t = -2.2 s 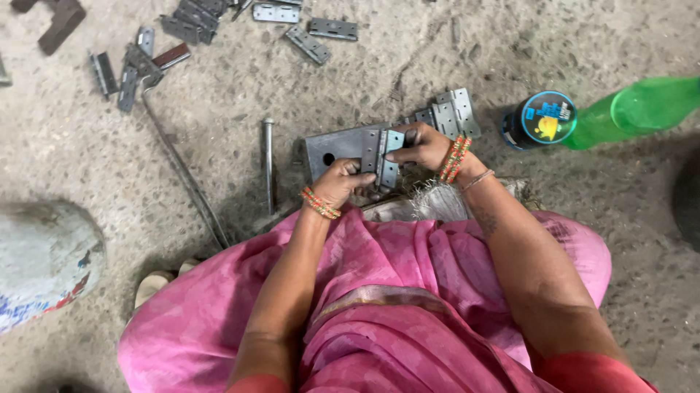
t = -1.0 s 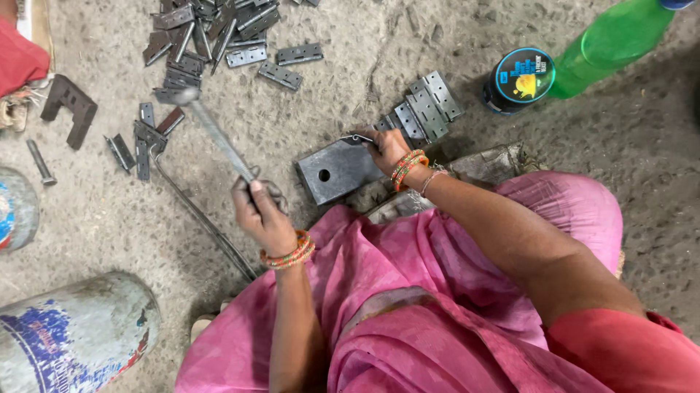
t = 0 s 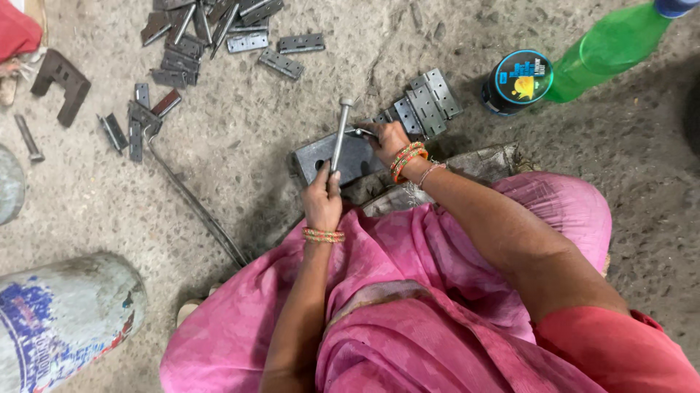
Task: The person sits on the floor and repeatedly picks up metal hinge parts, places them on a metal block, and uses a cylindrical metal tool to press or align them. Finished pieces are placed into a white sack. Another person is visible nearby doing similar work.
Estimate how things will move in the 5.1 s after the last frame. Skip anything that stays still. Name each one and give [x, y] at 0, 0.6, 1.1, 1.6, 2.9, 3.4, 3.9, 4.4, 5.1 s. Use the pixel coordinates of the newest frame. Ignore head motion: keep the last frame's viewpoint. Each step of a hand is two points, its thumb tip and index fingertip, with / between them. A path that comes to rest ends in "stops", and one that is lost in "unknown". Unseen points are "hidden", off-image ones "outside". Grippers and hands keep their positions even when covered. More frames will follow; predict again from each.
open steel butt hinge: [363, 132] [354, 140] [345, 157] [429, 101] [454, 86] [586, 26] hidden hidden hidden
long steel bolt: [340, 142] [257, 184] stops
left hand: [331, 172]/[327, 160] [314, 163]/[314, 160] [337, 170]/[343, 164] [346, 164]/[355, 161] [335, 188]/[340, 188] [309, 175]/[314, 172] [320, 176]/[321, 175] [328, 182]/[327, 180] [357, 182]/[351, 181]
right hand: [370, 138]/[359, 124] [356, 132]/[357, 130] [347, 152]/[359, 153] [420, 89]/[430, 74] [424, 119]/[447, 102] [578, 25]/outside unknown

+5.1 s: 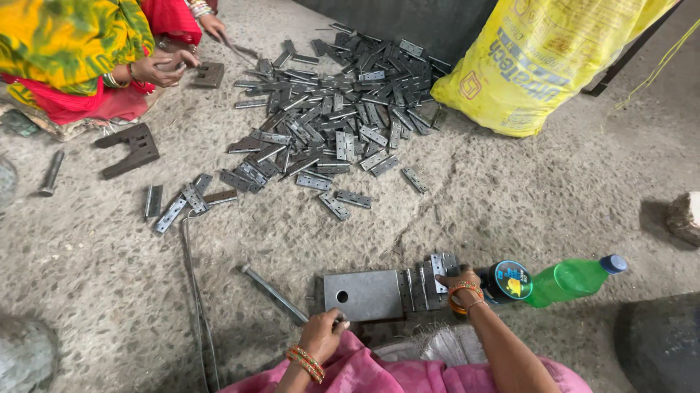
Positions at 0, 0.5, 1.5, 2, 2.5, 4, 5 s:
large stack of steel hinges: [437, 276] [438, 278] outside hidden hidden hidden hidden
left hand: [348, 323]/[340, 321] [335, 316]/[329, 312] [327, 316]/[322, 306] [329, 325]/[322, 319] [343, 330]/[335, 324] [351, 324]/[342, 319] [310, 322]/[302, 314]
right hand: [431, 274]/[463, 267] [430, 274]/[454, 275] outside [684, 281]/outside [406, 292]/[440, 272] [414, 293]/[438, 281] outside

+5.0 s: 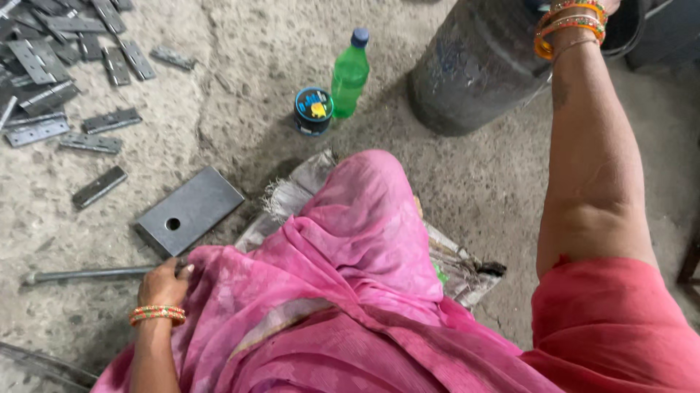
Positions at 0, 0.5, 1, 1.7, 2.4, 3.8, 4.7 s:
long hooked wire rod: [44, 365] [44, 365] outside outside outside [120, 129] [68, 88]
bunch of loose hinge leaves: [82, 131] [82, 131] [82, 131] [82, 131] [82, 131] [109, 115] [137, 125]
left hand: [191, 266]/[179, 265] [199, 249]/[199, 247] [81, 294]/[56, 335] [104, 312]/[114, 318] [83, 259]/[74, 266] [144, 205]/[112, 173] [97, 153]/[75, 132]

